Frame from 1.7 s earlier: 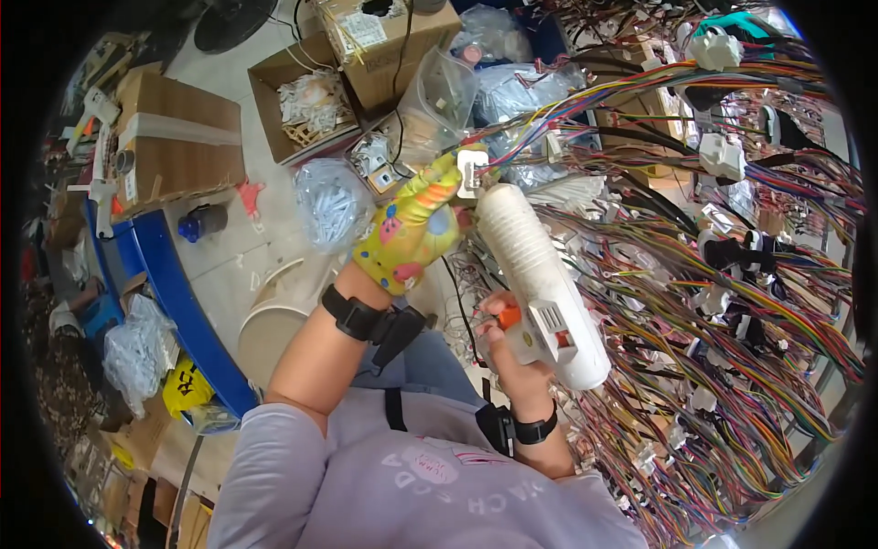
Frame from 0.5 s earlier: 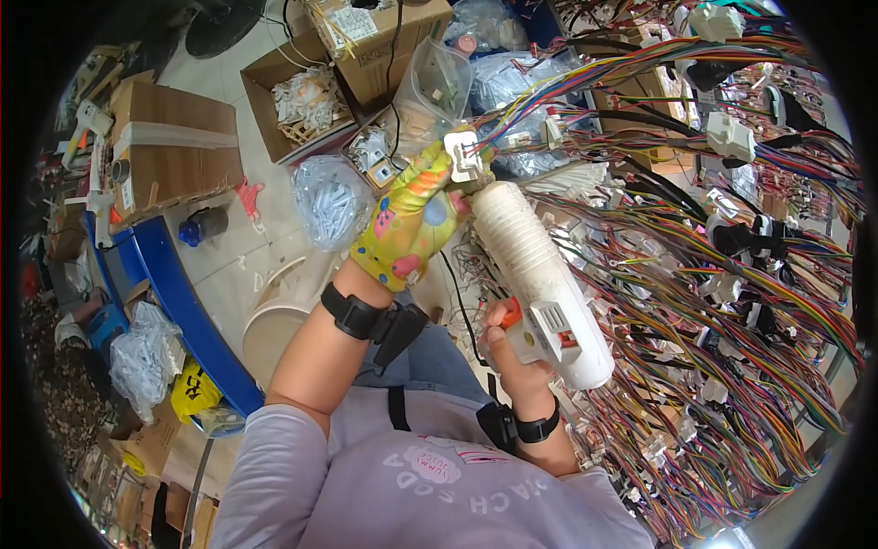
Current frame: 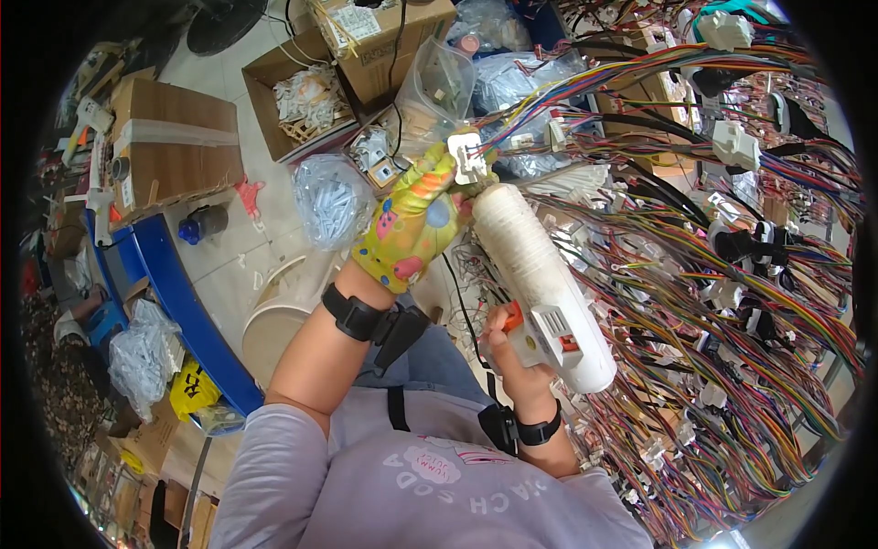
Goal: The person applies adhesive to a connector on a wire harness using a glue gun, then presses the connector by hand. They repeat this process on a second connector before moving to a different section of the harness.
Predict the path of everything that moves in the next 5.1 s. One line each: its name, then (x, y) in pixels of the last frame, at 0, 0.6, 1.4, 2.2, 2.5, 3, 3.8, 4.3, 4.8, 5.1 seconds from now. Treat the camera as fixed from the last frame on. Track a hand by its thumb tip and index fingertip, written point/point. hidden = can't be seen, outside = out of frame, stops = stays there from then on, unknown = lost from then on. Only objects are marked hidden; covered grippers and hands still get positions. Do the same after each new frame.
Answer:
white hot glue gun with orange trigger: (545, 291) (550, 289) (562, 290) (568, 284) (565, 279) (566, 279) (561, 282) stops
left hand: (443, 159)/(469, 139) (459, 164)/(475, 136) (470, 167)/(477, 130) (477, 171)/(479, 133) (474, 172)/(474, 132) stops
right hand: (489, 335)/(498, 316) (495, 337)/(506, 315) (503, 338)/(513, 327) (503, 332)/(515, 316) (502, 330)/(515, 309) (504, 327)/(516, 305) (504, 330)/(511, 316) (503, 328)/(508, 314) (504, 329)/(507, 311) (503, 332)/(503, 319)

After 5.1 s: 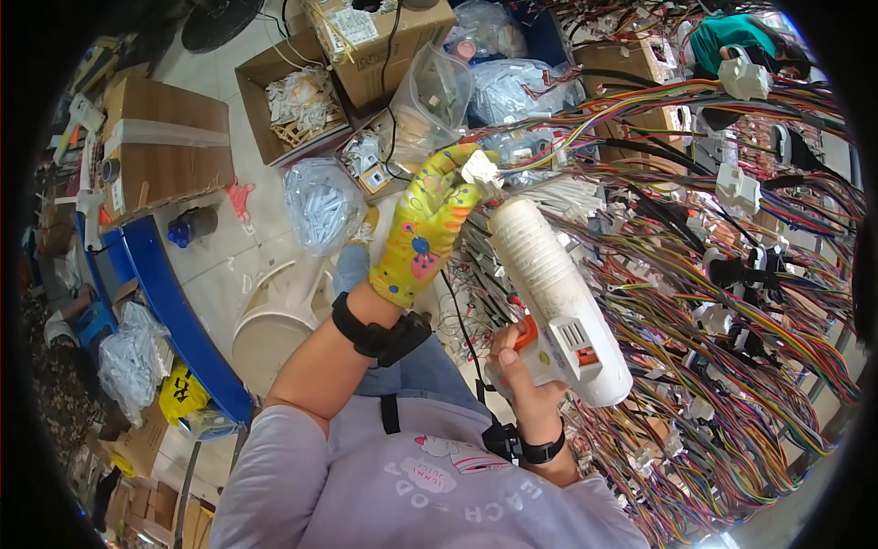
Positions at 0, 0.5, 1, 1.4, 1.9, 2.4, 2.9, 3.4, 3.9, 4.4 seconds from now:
white connector on multicolored wire harness: (480, 169) (483, 170) (482, 169) (486, 172) (486, 179) (485, 181) (478, 186) stops
left hand: (478, 186)/(477, 148) (482, 188)/(482, 151) (480, 184)/(482, 148) (478, 188)/(482, 150) (485, 216)/(495, 176) (460, 176)/(484, 172) (456, 166)/(490, 172) (458, 165)/(506, 189) (462, 164)/(503, 178) (460, 164)/(503, 177)
right hand: (503, 350)/(503, 337) (507, 346)/(507, 338) (507, 346)/(509, 339) (509, 349)/(513, 345) (511, 350)/(512, 349) (504, 359)/(516, 339) (512, 353)/(514, 358) (510, 359)/(519, 348) (513, 363)/(517, 346) (509, 367)/(511, 339)

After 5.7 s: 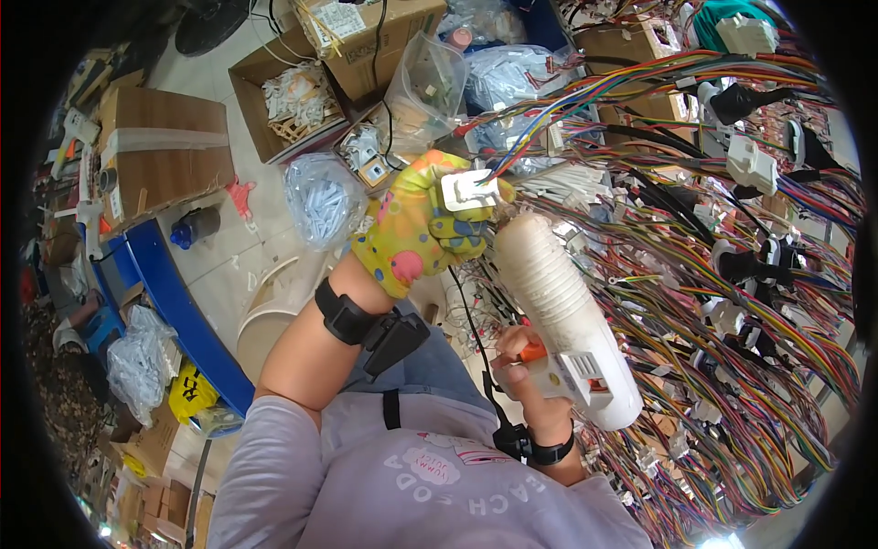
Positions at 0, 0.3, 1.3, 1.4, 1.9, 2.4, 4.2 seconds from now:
white hot glue gun with orange trigger: (565, 324) (566, 321) (553, 325) (553, 326) (549, 326) (562, 322) (576, 229)
left hand: (456, 160)/(506, 187) (460, 167)/(505, 199) (458, 158)/(501, 181) (452, 158)/(492, 180) (452, 161)/(491, 174) (458, 159)/(506, 188) (341, 188)/(357, 181)
right hand: (511, 368)/(511, 351) (510, 374)/(518, 335) (504, 372)/(508, 342) (502, 371)/(506, 341) (495, 373)/(501, 345) (507, 372)/(515, 337) (580, 296)/(534, 266)

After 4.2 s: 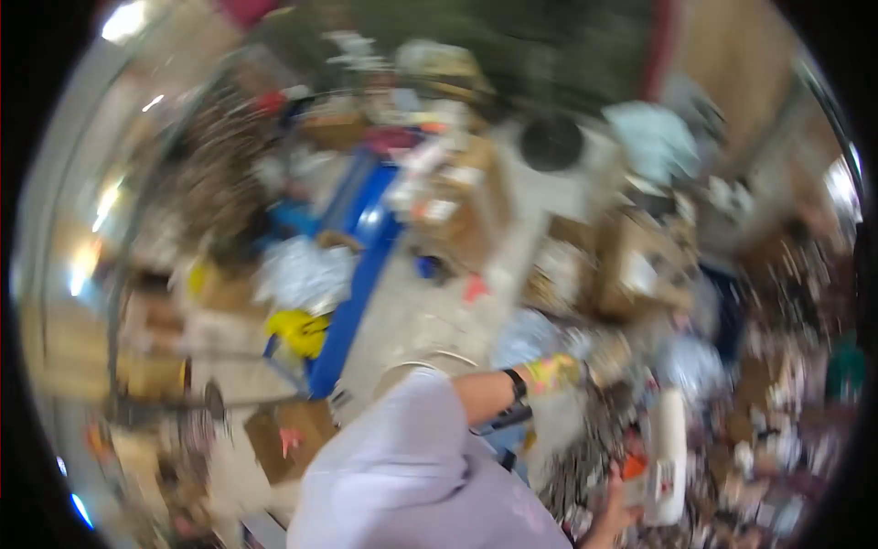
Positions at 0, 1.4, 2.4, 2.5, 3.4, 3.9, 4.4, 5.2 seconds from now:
white hot glue gun with orange trigger: (663, 460) (633, 512) (632, 534) (631, 534) (623, 538) (625, 536) (618, 534) outside
left hand: (575, 363)/(582, 367) (681, 363)/(690, 361) (713, 411)/(719, 406) (711, 415)/(718, 412) (684, 405)/(688, 400) (643, 403)/(647, 397) (671, 419)/(684, 401) (643, 419)/(639, 433)
right hand: (641, 493)/(632, 467) (594, 519)/(626, 501) (597, 529)/(627, 518) (596, 529)/(627, 518) (586, 532)/(619, 523) (587, 531)/(619, 521) (582, 529)/(612, 519) outside/(586, 539)

